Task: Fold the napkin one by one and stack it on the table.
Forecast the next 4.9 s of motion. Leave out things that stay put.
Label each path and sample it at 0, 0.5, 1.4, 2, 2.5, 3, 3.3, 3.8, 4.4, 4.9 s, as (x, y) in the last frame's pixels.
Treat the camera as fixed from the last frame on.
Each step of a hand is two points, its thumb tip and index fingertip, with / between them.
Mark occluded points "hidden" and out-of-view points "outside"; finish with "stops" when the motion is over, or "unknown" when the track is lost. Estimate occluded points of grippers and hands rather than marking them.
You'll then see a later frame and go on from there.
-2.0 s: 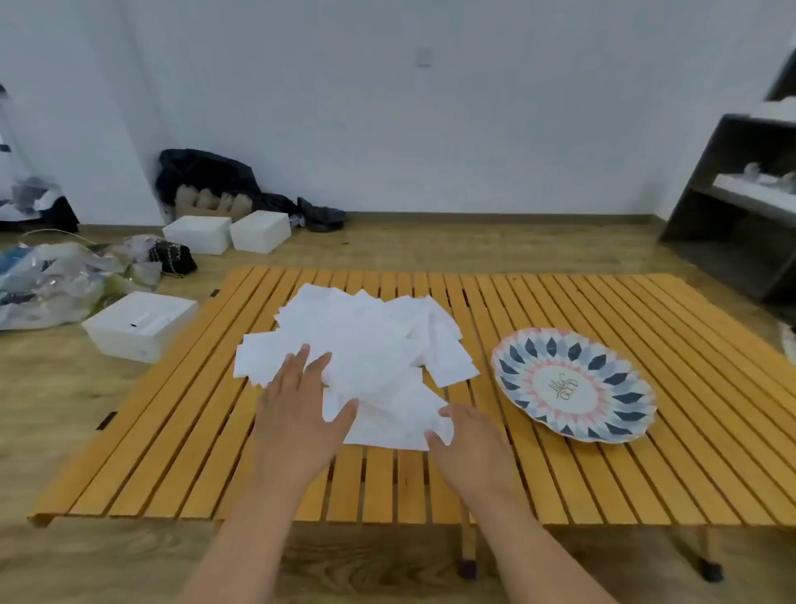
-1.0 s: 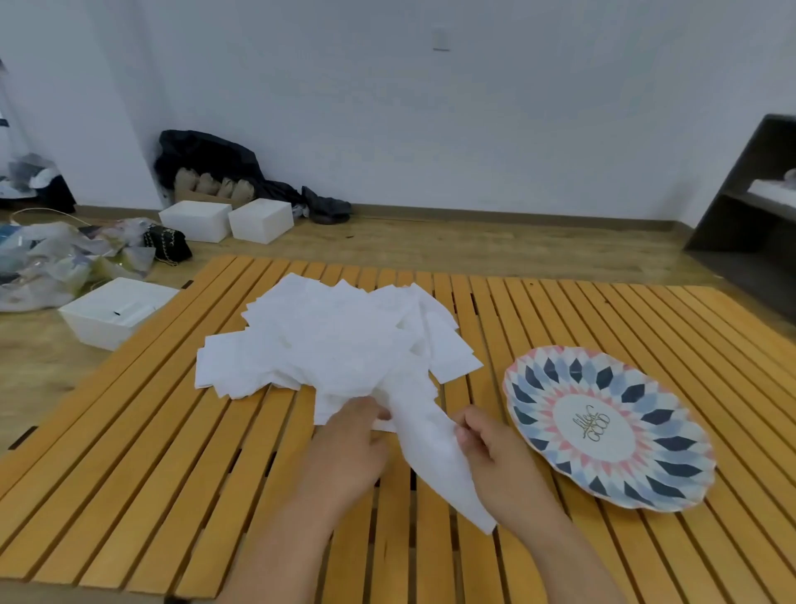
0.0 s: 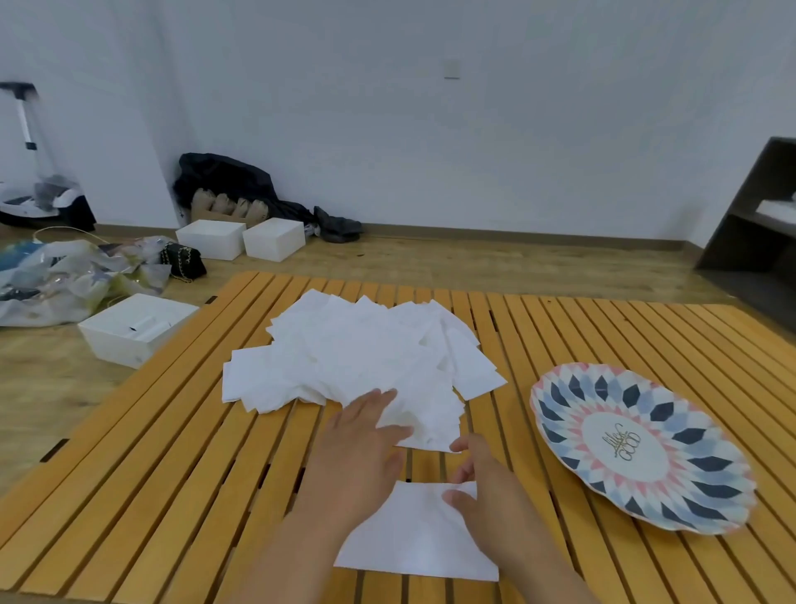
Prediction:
white paper napkin: hidden (422, 397) (428, 502) (410, 532) (407, 539) (405, 536) (377, 576) stops
white paper napkin: hidden hidden hidden hidden hidden (396, 370) (391, 353) (387, 443) (413, 546) (433, 574)
left hand: (401, 451)/(414, 435) (397, 417)/(398, 366) (364, 472)/(379, 456) (350, 481)/(365, 464) (377, 461)/(389, 442) (379, 416)/(381, 358) (363, 358)/(374, 326) (374, 386)/(365, 355) (343, 440)/(340, 410) (403, 478)/(402, 428)
right hand: (446, 487)/(447, 445) (436, 478)/(438, 435) (456, 494)/(448, 477) (458, 515)/(467, 531) (442, 509)/(457, 460) (444, 504)/(462, 455) (449, 505)/(471, 458) (411, 465)/(429, 389) (438, 482)/(418, 480) (426, 482)/(402, 474)

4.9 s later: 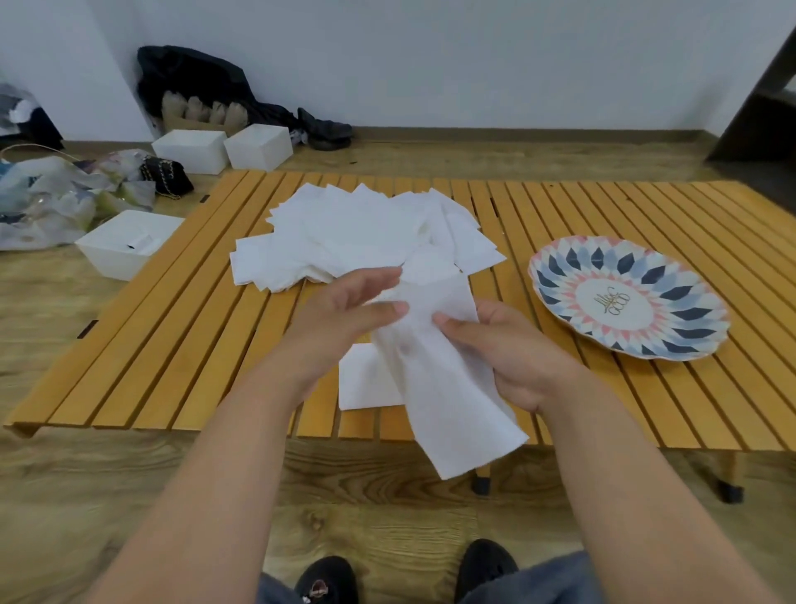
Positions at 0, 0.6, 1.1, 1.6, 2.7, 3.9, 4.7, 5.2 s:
white paper napkin: (442, 371) (410, 330) (412, 311) (413, 307) (408, 367) stops
white paper napkin: hidden hidden hidden hidden (425, 274) (450, 256) (438, 290) (411, 326)
left hand: (412, 308)/(409, 273) (369, 280)/(350, 249) (379, 307)/(378, 265) (373, 294)/(380, 285) (365, 339)/(367, 322) (391, 318)/(396, 307) (383, 271)/(375, 277) (371, 306)/(352, 291)
right hand: (433, 317)/(411, 315) (487, 266)/(433, 299) (459, 300)/(487, 243) (465, 298)/(464, 295) (466, 337)/(443, 350) (500, 239)/(500, 222) (484, 258)/(479, 237) (472, 311)/(452, 307)

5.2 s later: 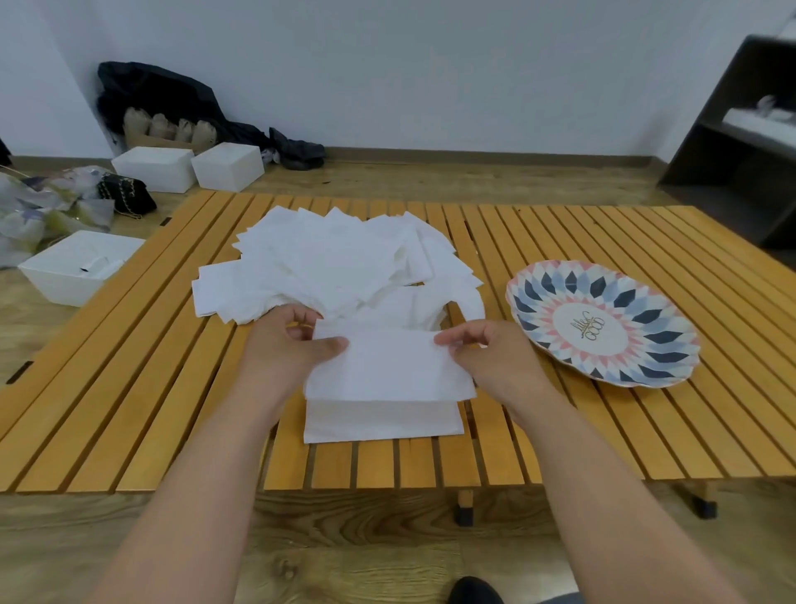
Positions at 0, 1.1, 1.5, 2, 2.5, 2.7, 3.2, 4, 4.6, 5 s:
white paper napkin: (389, 362) (400, 400) (400, 400) (400, 400) (400, 400) (400, 400) hidden hidden hidden hidden
white paper napkin: hidden (447, 294) (447, 296) (463, 292) (403, 375) (395, 381) (382, 400) (395, 398) stops
white paper napkin: hidden hidden hidden hidden (460, 303) (460, 303) (460, 303) (450, 303) (406, 326) (392, 350)
left hand: (347, 340)/(325, 325) (384, 385)/(380, 381) (375, 368)/(379, 360) (384, 342)/(387, 314) (374, 349)/(353, 314) (352, 357)/(339, 321) (333, 383)/(329, 347) (333, 380)/(333, 338) (392, 319)/(381, 301) (353, 319)/(354, 324)
right hand: (452, 343)/(432, 340) (456, 340)/(453, 307) (472, 302)/(469, 276) (492, 283)/(493, 244) (434, 359)/(405, 342) (428, 358)/(427, 352) (412, 371)/(417, 373) (463, 329)/(468, 297) (445, 307)/(425, 300) (423, 332)/(432, 314)

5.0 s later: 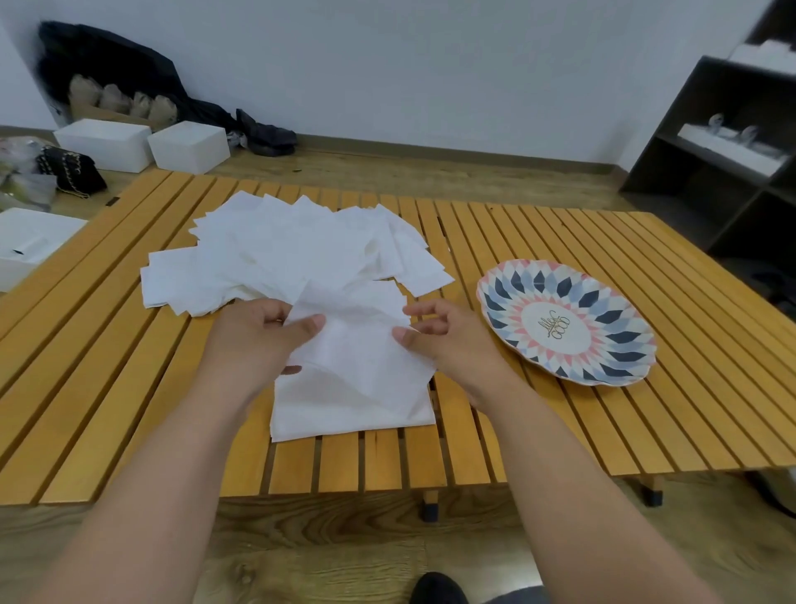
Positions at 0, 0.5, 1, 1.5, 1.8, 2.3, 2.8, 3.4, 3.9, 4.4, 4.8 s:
white paper napkin: (358, 347) (355, 383) (350, 394) (348, 397) (348, 397) (348, 397) (348, 397) (348, 397) hidden hidden hidden
white paper napkin: hidden (350, 307) (350, 307) (348, 310) (355, 312) (362, 303) (394, 272) (349, 342) (348, 389) (344, 392) (347, 396)
left hand: (318, 314)/(319, 319) (306, 374)/(294, 380) (294, 379)/(272, 408) (292, 371)/(272, 398) (291, 370)/(273, 394) (290, 369)/(274, 394) (285, 351)/(269, 367) (322, 305)/(329, 301) (311, 366)/(301, 354) (303, 374)/(285, 343) (288, 369)/(272, 345)
right hand: (392, 328)/(402, 310) (396, 351)/(401, 338) (402, 329)/(392, 315) (408, 338)/(384, 322) (414, 335)/(393, 319) (413, 327)/(400, 305) (451, 265)/(441, 262) (389, 301)/(383, 284) (397, 356)/(395, 344) (393, 349)/(410, 347) (415, 338)/(394, 330)

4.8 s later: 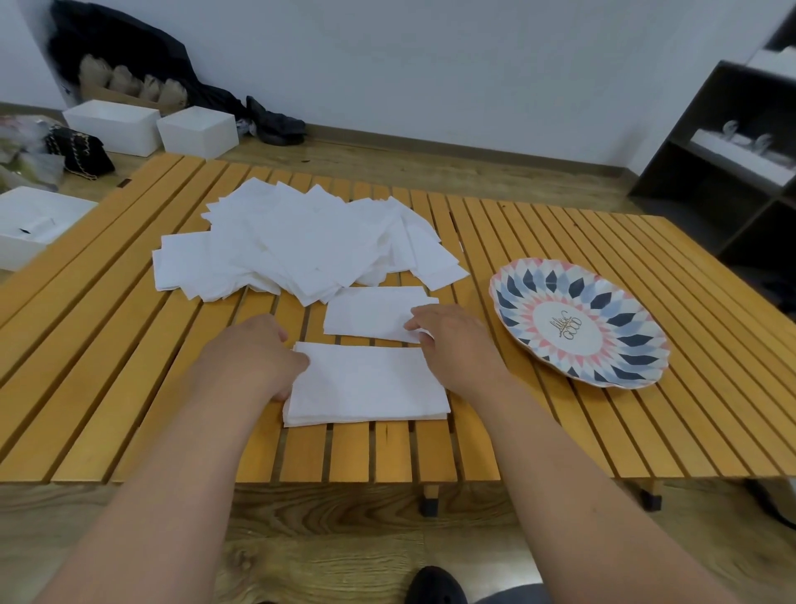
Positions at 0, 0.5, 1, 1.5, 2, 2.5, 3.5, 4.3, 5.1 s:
white paper napkin: (377, 313) (381, 319) (390, 309) (393, 303) (404, 309) (385, 337) (374, 378) (376, 386) (376, 386)
white paper napkin: hidden hidden (389, 322) (389, 322) (389, 322) (389, 322) (389, 322) (402, 316) (409, 289)
left hand: (300, 357)/(284, 333) (307, 361)/(302, 337) (310, 361)/(309, 338) (315, 355)/(310, 336) (363, 336)/(331, 266) (338, 315)/(354, 289) (312, 341)/(311, 313) (306, 336)/(307, 309) (325, 309)/(326, 290)
right hand: (427, 332)/(406, 323) (428, 335)/(414, 324) (433, 321)/(426, 324) (438, 301)/(437, 306) (437, 284)/(424, 288) (425, 319)/(411, 325) (429, 368)/(436, 380) (445, 338)/(430, 328) (451, 280)/(443, 281)

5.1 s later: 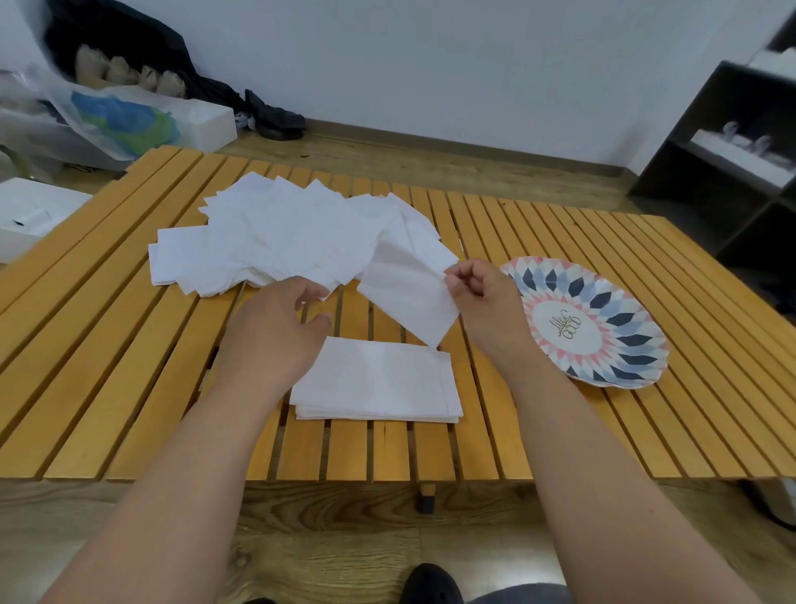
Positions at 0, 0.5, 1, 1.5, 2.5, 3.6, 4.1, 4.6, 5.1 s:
white paper napkin: (410, 286) (386, 335) (369, 374) (375, 375) (375, 375) (375, 375) hidden hidden hidden
white paper napkin: hidden hidden hidden (304, 235) (294, 236) (386, 311) (375, 368) (362, 373) (362, 373)
white paper napkin: hidden hidden hidden hidden hidden hidden (326, 243) (326, 243) (343, 244)
left hand: (324, 306)/(325, 286) (335, 311)/(332, 299) (327, 344)/(323, 327) (341, 345)/(364, 350) (341, 346)/(355, 349) (355, 302)/(351, 302) (327, 355)/(307, 371) (319, 289)/(326, 279) (342, 267)/(355, 242)
right hand: (451, 277)/(443, 278) (414, 308)/(407, 305) (399, 362)/(408, 345) (409, 306)/(400, 300) (345, 243)/(336, 220) (449, 310)/(455, 305) (429, 349)/(415, 342) (421, 366)/(408, 341) (420, 364)/(406, 337)

